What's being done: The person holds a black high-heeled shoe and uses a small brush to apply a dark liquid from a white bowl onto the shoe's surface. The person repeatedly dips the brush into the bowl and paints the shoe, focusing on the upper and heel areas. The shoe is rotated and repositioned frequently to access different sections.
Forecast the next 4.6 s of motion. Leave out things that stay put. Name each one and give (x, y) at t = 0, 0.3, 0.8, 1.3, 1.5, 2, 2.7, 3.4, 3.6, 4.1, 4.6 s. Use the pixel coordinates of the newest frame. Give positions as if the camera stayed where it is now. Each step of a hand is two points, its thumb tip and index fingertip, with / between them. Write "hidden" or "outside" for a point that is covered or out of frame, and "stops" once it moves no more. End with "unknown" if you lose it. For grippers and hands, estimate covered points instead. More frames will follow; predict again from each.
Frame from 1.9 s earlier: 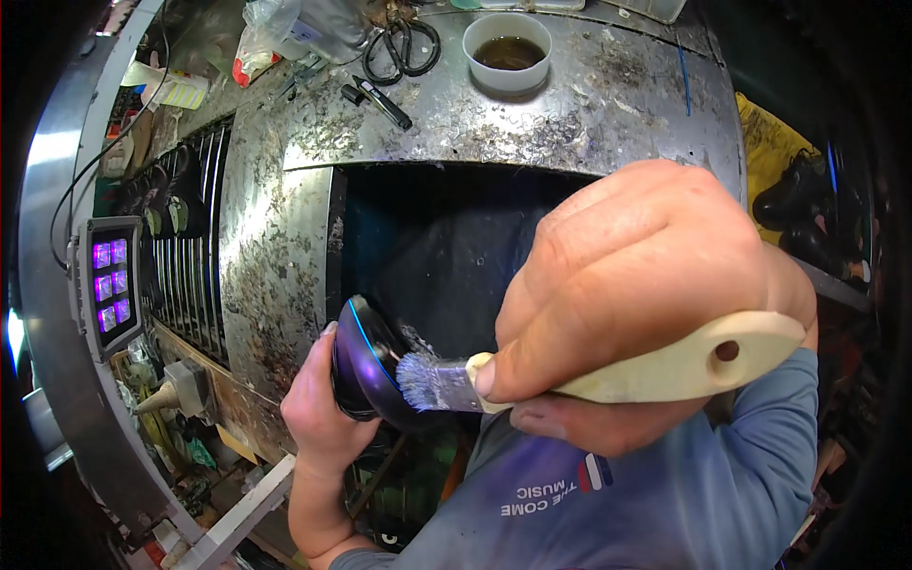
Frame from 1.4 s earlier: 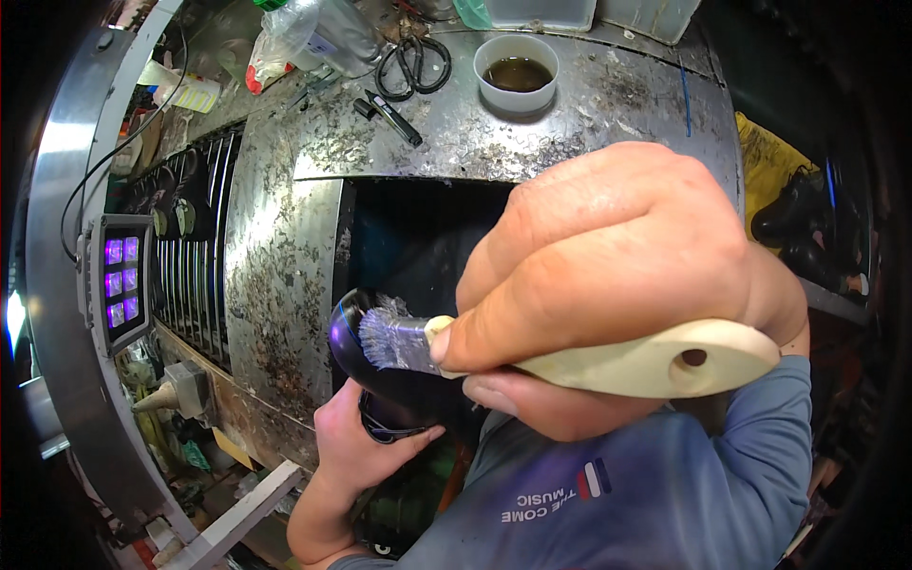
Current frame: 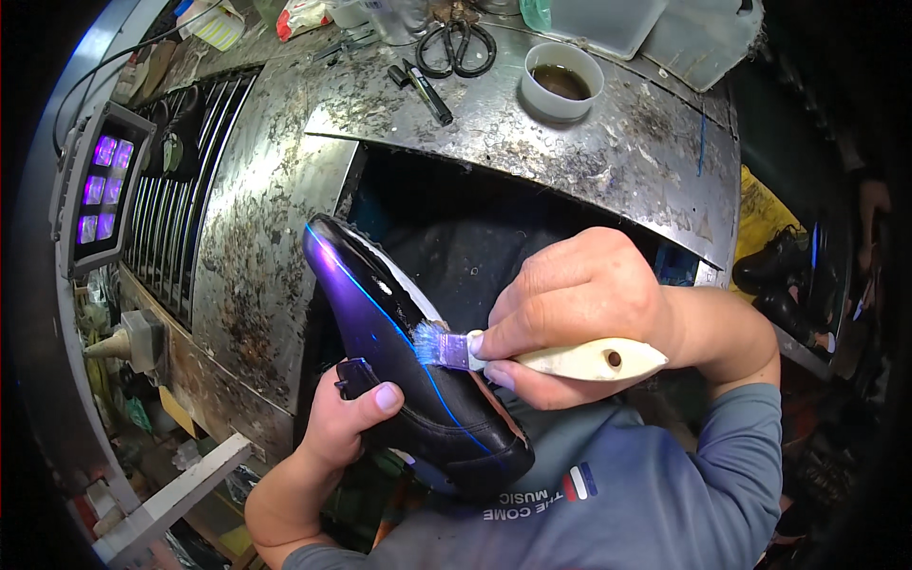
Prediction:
small brush with cream handle: (539, 356) (558, 337) (580, 77) (624, 60) (606, 81) (535, 306) (536, 380) (561, 405) (573, 408) (614, 411) (629, 404)
black leather shoe: (410, 363) (410, 364) (408, 368) (407, 365) (406, 366) (412, 364) (389, 355) (383, 357) (383, 357) (400, 359) (419, 359)
left hand: (398, 389)/(421, 345) (385, 378)/(410, 334) (349, 371)/(382, 341) (357, 372)/(377, 333) (362, 370)/(381, 333) (380, 375)/(400, 334) (376, 367)/(391, 339) (349, 353)/(369, 326) (333, 348)/(365, 321) (326, 333)/(379, 303) (349, 329)/(404, 302)
right hand: (498, 364)/(503, 353) (526, 352)/(519, 326) (572, 80)/(576, 68) (605, 59)/(604, 42) (591, 80)/(591, 66) (491, 326)/(482, 305) (505, 386)/(495, 371) (531, 402)/(533, 390) (554, 406)/(554, 387) (590, 420)/(574, 383) (617, 414)/(603, 385)

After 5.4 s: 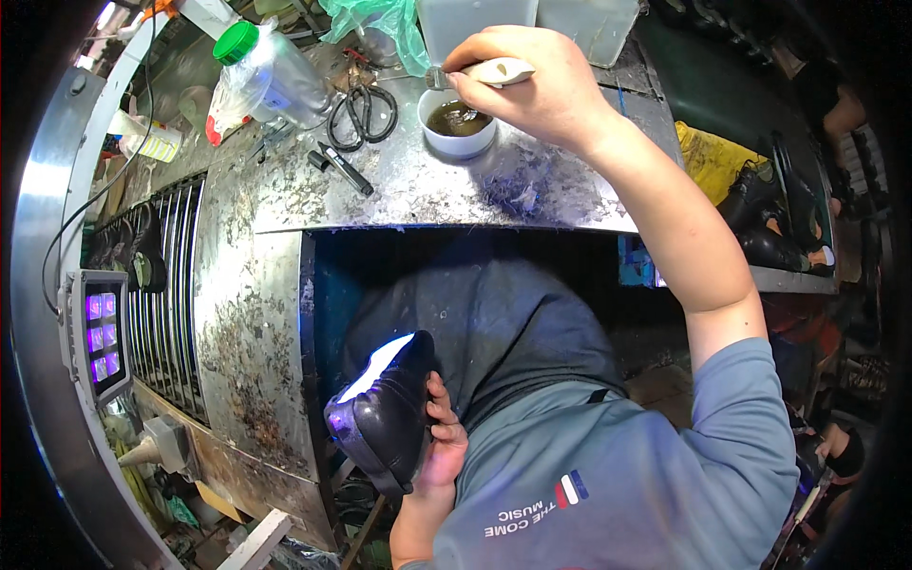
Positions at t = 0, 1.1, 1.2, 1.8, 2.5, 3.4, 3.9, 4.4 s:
small brush with cream handle: (480, 74) (435, 423) (436, 424) (448, 418) (443, 403) (462, 310) (481, 253) (498, 252)
black leather shoe: (385, 410) (376, 462) (376, 462) (369, 453) (370, 448) (380, 412) (292, 405) (168, 307)
left hand: (389, 407)/(430, 371) (409, 396)/(423, 387) (409, 396)/(423, 388) (423, 396)/(428, 402) (429, 404)/(432, 419) (428, 412)/(442, 407) (263, 432)/(280, 398) (169, 315)/(149, 317)
right hand: (458, 89)/(456, 76) (406, 433)/(409, 395) (404, 434)/(408, 395) (413, 428)/(424, 401) (429, 434)/(430, 420) (441, 348)/(427, 337) (474, 282)/(453, 258) (502, 279)/(484, 253)

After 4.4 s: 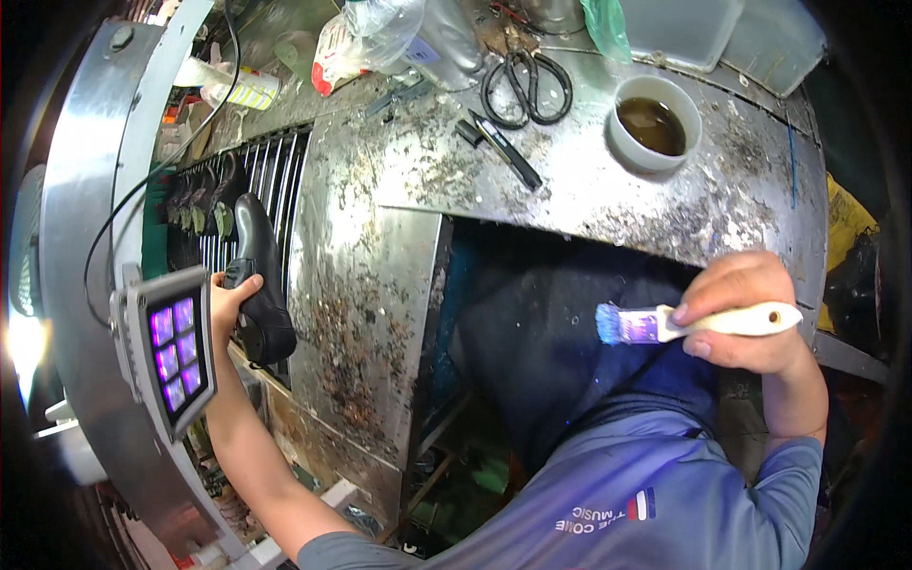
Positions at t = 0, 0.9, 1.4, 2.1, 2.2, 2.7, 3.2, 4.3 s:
small brush with cream handle: (695, 322) (766, 270) (858, 269) hidden hidden (797, 213) (651, 96) (746, 135)
black leather shoe: (261, 279) hidden hidden hidden hidden (257, 230) stops
black leather shoe: hidden hidden (874, 328) hidden hidden (613, 451) (534, 456) (518, 525)
left hand: (259, 279)/(234, 275) (258, 218)/(242, 210) (376, 316)/(353, 303) (556, 347)/(536, 290) (592, 310)/(593, 263) (578, 403)/(611, 404) (507, 455)/(520, 406) (520, 458)/(491, 451)
right hand: (689, 351)/(683, 321) (749, 285)/(750, 246) (837, 290)/(859, 262) unknown

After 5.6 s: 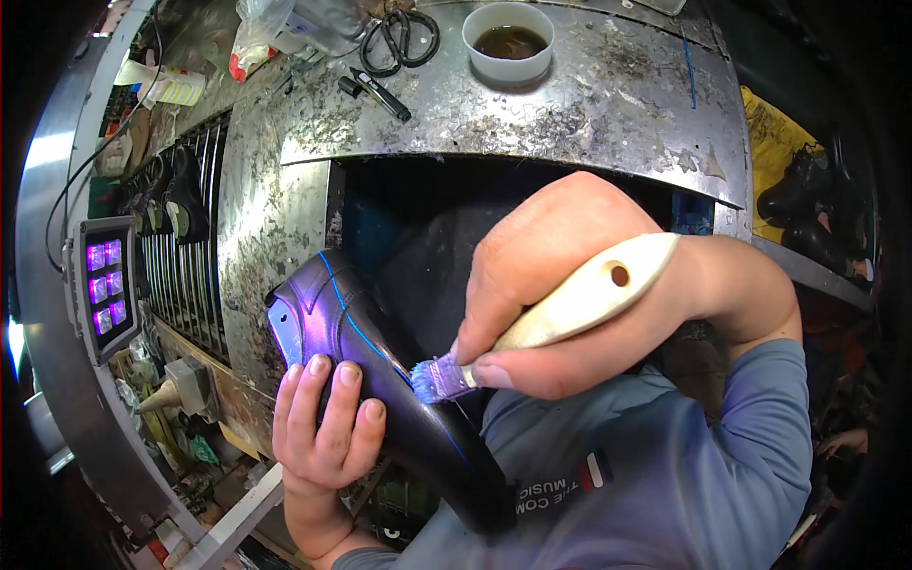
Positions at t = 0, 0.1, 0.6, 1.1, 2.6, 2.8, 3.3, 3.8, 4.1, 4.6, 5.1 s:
small brush with cream handle: (542, 321) (553, 333) (588, 373) (610, 396) (522, 338) (520, 343) (540, 316) (524, 26) (539, 29) (512, 300) (510, 364)
black leather shoe: (388, 385) (389, 383) (384, 370) (383, 362) (416, 364) (416, 364) (417, 361) (416, 367) (410, 362) (414, 365) (392, 359)
left hand: (364, 404)/(374, 397) (357, 396)/(364, 386) (335, 366)/(329, 340) (361, 369)/(313, 318) (432, 422)/(425, 364) (413, 410)/(427, 360) (392, 386)/(413, 340) (381, 385)/(394, 337) (369, 378)/(386, 331) (382, 384)/(403, 331) (382, 378)/(394, 331)
right hand: (495, 369)/(479, 359) (503, 375)/(492, 369) (522, 400)/(519, 394) (541, 408)/(522, 402) (470, 345)/(452, 332) (476, 355)/(461, 341) (496, 317)/(484, 294) (519, 28)/(515, 17) (517, 25)/(514, 13) (463, 323)/(444, 301) (470, 374)/(459, 358)

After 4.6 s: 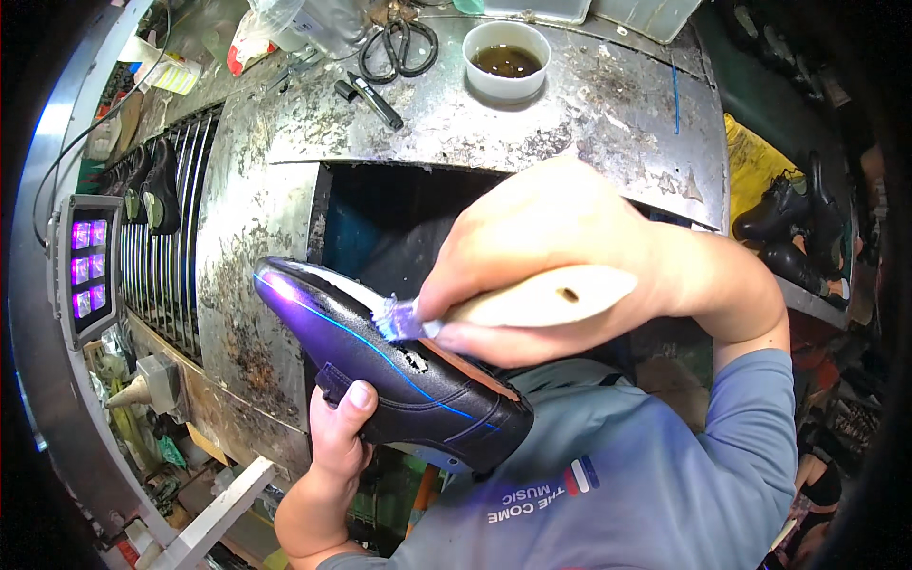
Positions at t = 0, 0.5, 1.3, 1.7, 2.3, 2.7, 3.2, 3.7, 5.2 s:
small brush with cream handle: (502, 305) (496, 368) (543, 416) (587, 443) (609, 389) (538, 39) (533, 34) (522, 79) (462, 368)
black leather shoe: (395, 370) (373, 364) (367, 365) (384, 368) (409, 370) (394, 361) (387, 354) (386, 367) (354, 431)
left hand: (364, 387)/(383, 338) (364, 381)/(374, 337) (316, 368)/(350, 336) (318, 350)/(365, 313) (376, 340)/(422, 316) (400, 354)/(454, 327) (399, 352)/(455, 323) (400, 355)/(453, 324) (445, 360)/(437, 382)
right hand: (453, 326)/(436, 303) (456, 377)/(447, 360) (532, 417)/(547, 383) (566, 429)/(578, 391) (544, 370)/(528, 341) (526, 45)/(524, 30) (510, 38)/(511, 24) (483, 105)/(473, 86) (456, 395)/(458, 372)

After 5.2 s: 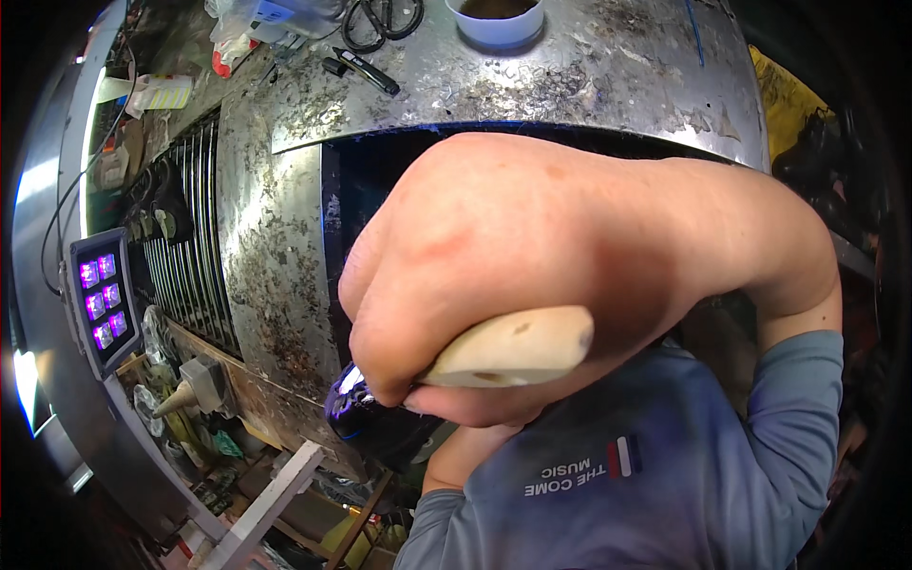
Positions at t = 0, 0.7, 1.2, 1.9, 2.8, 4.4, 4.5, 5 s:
small brush with cream handle: (470, 359) (482, 312) (508, 221) (570, 140) (539, 110) hidden hidden outside
black leather shoe: (382, 416) (426, 394) (451, 363) (255, 320) (193, 177) (155, 200) stops
black leather shoe: (820, 147) (820, 147) (820, 147) (820, 147) (820, 147) (873, 313) (641, 261) (443, 330)
left hand: (475, 333)/(465, 358) (475, 336)/(486, 343) (470, 356)/(484, 353) (255, 334)/(251, 317) (190, 196)/(168, 206) (470, 316)/(454, 218) (486, 337)/(486, 219) (407, 335)/(461, 303)
right hand: (462, 392)/(466, 362) (479, 374)/(464, 339) (501, 280)/(469, 268) (571, 173)/(544, 146) (511, 138)/(491, 106) unknown

